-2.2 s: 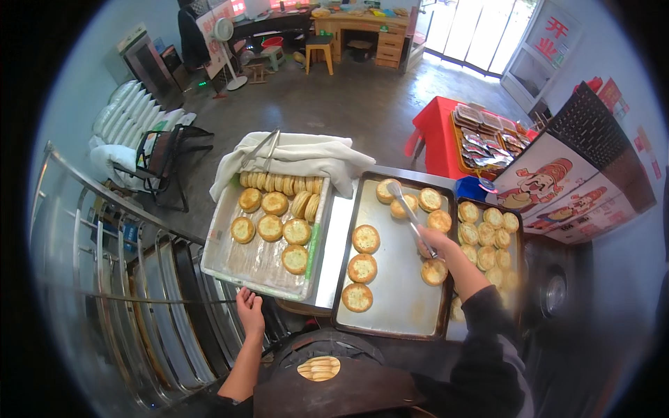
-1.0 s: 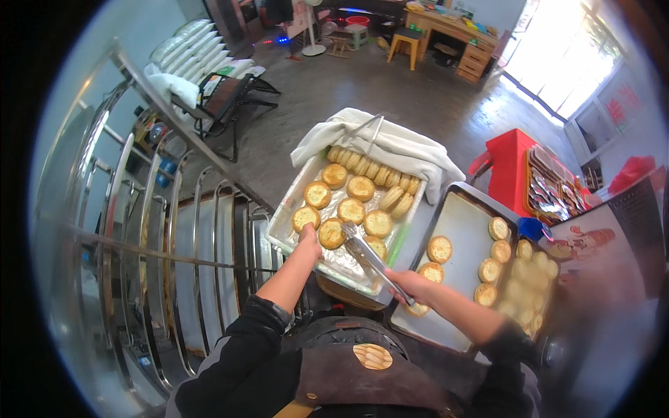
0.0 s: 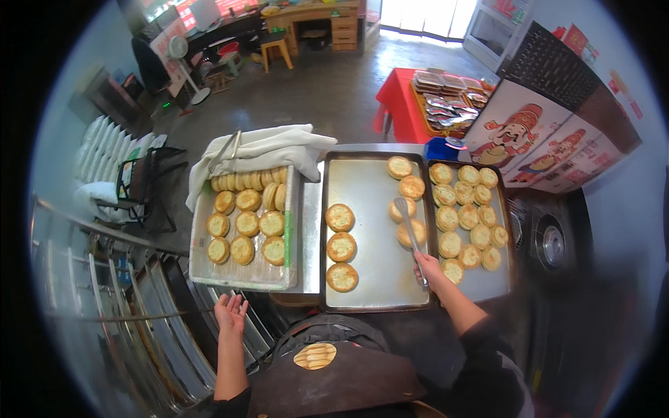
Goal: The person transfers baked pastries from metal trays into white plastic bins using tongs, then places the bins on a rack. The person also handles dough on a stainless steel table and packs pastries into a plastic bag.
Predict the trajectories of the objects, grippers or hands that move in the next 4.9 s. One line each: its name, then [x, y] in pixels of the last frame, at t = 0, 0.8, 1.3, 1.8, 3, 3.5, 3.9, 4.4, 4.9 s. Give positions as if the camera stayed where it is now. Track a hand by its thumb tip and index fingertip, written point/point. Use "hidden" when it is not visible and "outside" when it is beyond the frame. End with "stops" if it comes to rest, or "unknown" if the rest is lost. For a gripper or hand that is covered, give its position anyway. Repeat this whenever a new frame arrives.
metal tongs: [411, 235] [246, 271] [267, 269] [401, 262] [288, 279] [323, 284] [418, 234] [388, 203] [289, 254]
round golden pastry: [399, 167] [399, 167] [399, 167] [399, 167] [399, 167] [399, 167] [399, 167] [371, 172] [270, 264]
round golden pastry: [412, 187] [412, 187] [412, 187] [412, 187] [253, 272] stops
round golden pastry: [402, 209] [213, 266] [211, 269] stops
round golden pastry: [411, 233] [239, 269] [252, 271] [277, 276] [235, 271] [229, 270] stops
left hand: [222, 294]/[227, 294] [209, 285]/[201, 280] [238, 256]/[232, 252] [273, 274]/[275, 266] [231, 269]/[226, 262] [251, 278]/[242, 268] [256, 281]/[246, 270] [270, 340]/[259, 334] [286, 336]/[283, 331]
right hand: [416, 252]/[415, 261] [255, 272]/[262, 281] [284, 268]/[284, 288] [422, 275]/[419, 290] [310, 278]/[318, 289] [347, 281]/[356, 297] [425, 242]/[422, 254] [395, 216]/[397, 226] [299, 249]/[321, 252]

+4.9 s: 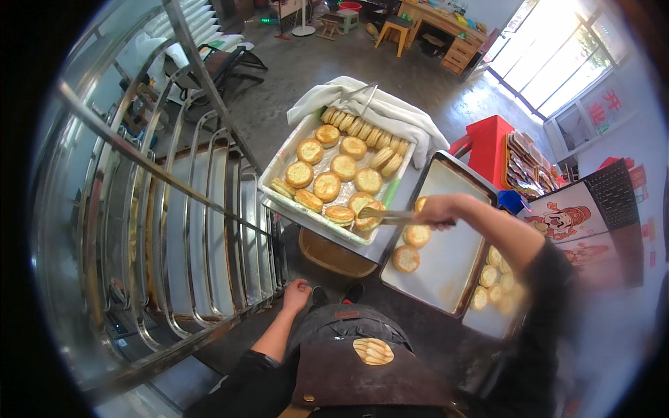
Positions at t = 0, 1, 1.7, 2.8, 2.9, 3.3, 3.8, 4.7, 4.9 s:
metal tongs: [395, 216] [465, 265] hidden [353, 317] [346, 319] [429, 321] [444, 282] [365, 323] [395, 332]
white plastic bin with liner: hidden hidden [348, 233] [349, 323] [349, 326] [348, 321] [353, 313] [352, 325] [349, 324]
round golden pastry: [406, 258] [406, 258] hidden [335, 293] [329, 287] [325, 271] stops
round golden pastry: [416, 233] [416, 233] [416, 233] [416, 233] [416, 233] [416, 233] [416, 233] [344, 292] [353, 299]
left hand: [309, 289]/[304, 282] [341, 293]/[341, 293] [360, 226]/[343, 229] [340, 360]/[326, 351] [336, 362]/[324, 354] [334, 354]/[324, 345] [337, 349]/[330, 342] [333, 363]/[320, 351] [333, 361]/[322, 351]
right hand: [409, 217]/[427, 229] [481, 280]/[477, 290] [479, 260]/[473, 259] [360, 325]/[364, 336] [355, 327]/[359, 339] [437, 333]/[431, 342] [453, 293]/[449, 301] [372, 335]/[370, 341] [410, 348]/[406, 353]

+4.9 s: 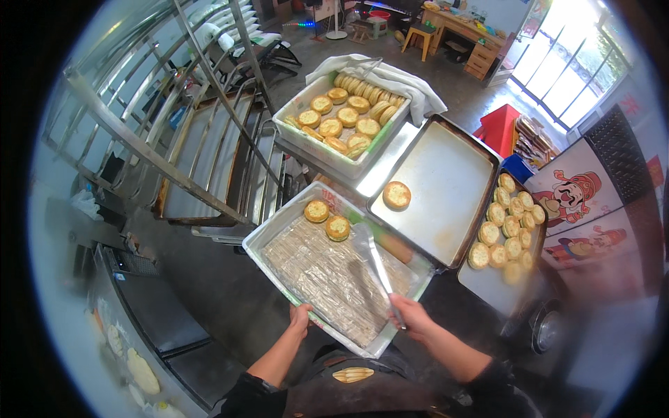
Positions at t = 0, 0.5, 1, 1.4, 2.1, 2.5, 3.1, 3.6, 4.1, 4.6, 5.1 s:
metal tongs: [378, 272] [411, 219] [333, 267] [410, 295] [472, 249] [474, 251] [380, 325] [481, 338] [490, 251] [490, 240] [388, 343]
white plastic bin with liner: [337, 270] [342, 267] [344, 274] [332, 270] [346, 296] [340, 309] [354, 315] [351, 309] [354, 311] [351, 314] [361, 315]
round golden pastry: [396, 195] [397, 190] [314, 245] [315, 322] stops
round golden pastry: [488, 233] [488, 233] [488, 233] [488, 233] [487, 230] [488, 225] [366, 296] [360, 294] stops
round golden pastry: [479, 256] [479, 256] [479, 256] [479, 256] [475, 246] [475, 247] [372, 312] stops
round golden pastry: [495, 213] [495, 213] [495, 213] [495, 213] [495, 213] [495, 213] [495, 213] [495, 213] [495, 213] [497, 214] [361, 329]
round golden pastry: [498, 256] [498, 256] [498, 256] [498, 256] [498, 256] [498, 256] [498, 256] [498, 256] [497, 237] [495, 236] [383, 341]
left hand: [311, 306]/[304, 297] [312, 305]/[305, 295] [312, 308]/[306, 297] [295, 295]/[301, 298] [318, 333]/[320, 333] [320, 351]/[323, 349] [339, 360]/[334, 353] [342, 354]/[338, 351] [347, 359]/[348, 358] [347, 360]/[350, 358] [360, 359]/[342, 353]
right hand: [393, 294]/[389, 302] [419, 235]/[415, 243] [344, 278]/[344, 288] [425, 332]/[416, 332] [462, 266]/[454, 266] [465, 277]/[459, 275] [385, 334]/[385, 343] [488, 348]/[479, 356] [491, 263]/[483, 268] [489, 259]/[482, 263] [406, 351]/[404, 356]

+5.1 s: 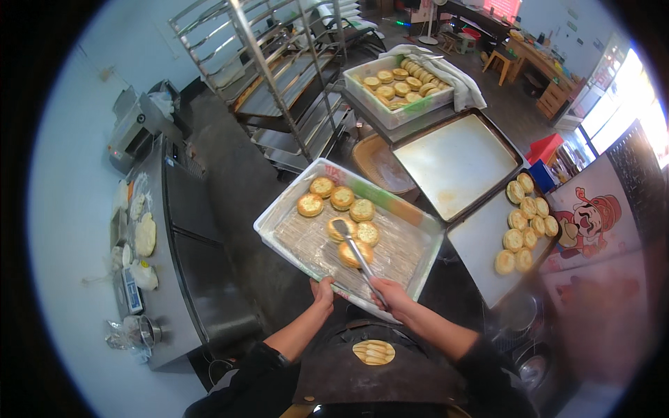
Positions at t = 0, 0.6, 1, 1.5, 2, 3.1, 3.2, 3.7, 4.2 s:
metal tongs: [360, 261] [441, 293] [487, 259] [514, 191] [513, 192] [354, 286] [385, 280] [477, 309] [506, 258]
white plastic bin with liner: [351, 240] [340, 242] [340, 239] [335, 246] [335, 243] [342, 243] [342, 241] [348, 234] [340, 235]
round golden pastry: [341, 228] [320, 220] stops
round golden pastry: [355, 253] [340, 229] stops
round golden pastry: [525, 183] [525, 183] [525, 183] [526, 181] [531, 174] [279, 233] stops
round golden pastry: [515, 191] [515, 191] [515, 191] [516, 188] [517, 190] [302, 241] stops
left hand: [331, 279]/[320, 271] [317, 279]/[316, 278] [310, 279]/[312, 282] [308, 291]/[310, 292] [307, 285]/[309, 286] [318, 281]/[314, 273] [318, 278]/[315, 272] [312, 275]/[316, 275] [304, 279]/[305, 280]
right hand: [373, 277]/[369, 285] [454, 318]/[444, 327] [492, 267]/[481, 273] [503, 196]/[495, 196] [501, 208]/[497, 207] [382, 301]/[382, 309] [406, 305]/[404, 304] [475, 320]/[464, 324] [502, 274]/[495, 276]

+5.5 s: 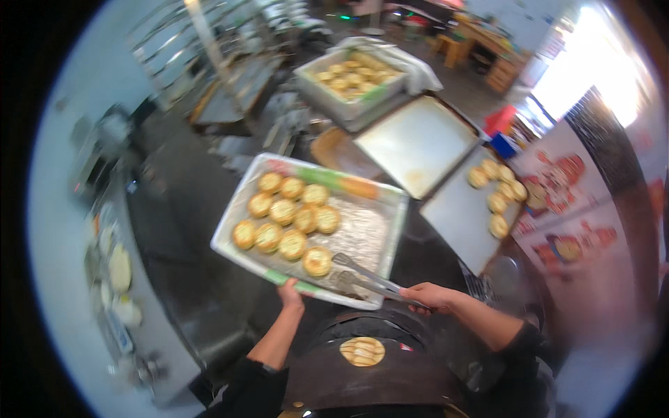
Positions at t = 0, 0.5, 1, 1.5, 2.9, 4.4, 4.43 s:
metal tongs: [376, 283] [464, 221] [467, 167] [479, 170] [435, 278] [380, 247] [377, 249]
round golden pastry: [488, 168] [488, 168] [493, 160] [489, 165] [350, 209] stops
round golden pastry: [478, 178] [478, 178] [480, 159] [477, 167] [343, 235] stops
round golden pastry: [498, 202] [498, 202] [498, 202] [498, 202] [498, 202] [362, 208] [361, 212]
round golden pastry: [499, 226] [499, 226] [499, 226] [499, 226] [499, 226] [379, 238] [376, 241]
left hand: [294, 280]/[290, 272] [283, 275]/[286, 275] [282, 281]/[285, 279] [294, 263]/[296, 265] [284, 273]/[285, 272] [288, 280]/[278, 271] [288, 280]/[277, 271]
right hand: [399, 291]/[399, 302] [464, 232]/[453, 239] [459, 168]/[451, 172] [469, 174]/[463, 174] [443, 306]/[434, 312] [395, 271]/[390, 277] [384, 275]/[380, 280]

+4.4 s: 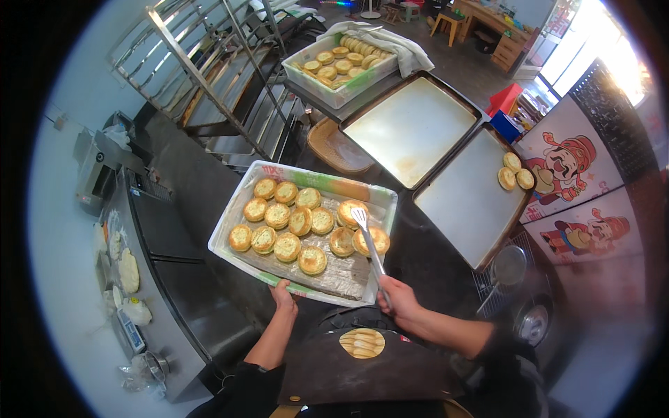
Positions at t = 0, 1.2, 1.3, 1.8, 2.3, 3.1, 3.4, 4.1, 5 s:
metal tongs: [372, 251] [502, 211] [505, 196] [503, 184] [391, 263] [471, 241] [518, 245] [469, 187] [345, 281]
round golden pastry: [353, 213] [368, 206] stops
round golden pastry: [371, 241] [363, 230] stops
round golden pastry: [512, 162] [512, 162] [512, 162] [504, 148] [350, 241] [324, 262] stops
round golden pastry: [507, 178] [507, 178] [507, 178] [500, 174] [382, 263] [356, 258] stops
round golden pastry: [525, 179] [525, 179] [525, 179] [525, 179] [525, 179] [525, 179] [525, 179] [455, 154] [275, 262]
right hand: [381, 277]/[376, 283] [501, 225]/[494, 231] [503, 210]/[496, 216] [501, 207]/[497, 211] [427, 284]/[417, 277] [503, 261]/[501, 269] [519, 251]/[512, 257] [484, 222]/[480, 227] [383, 294]/[381, 291]

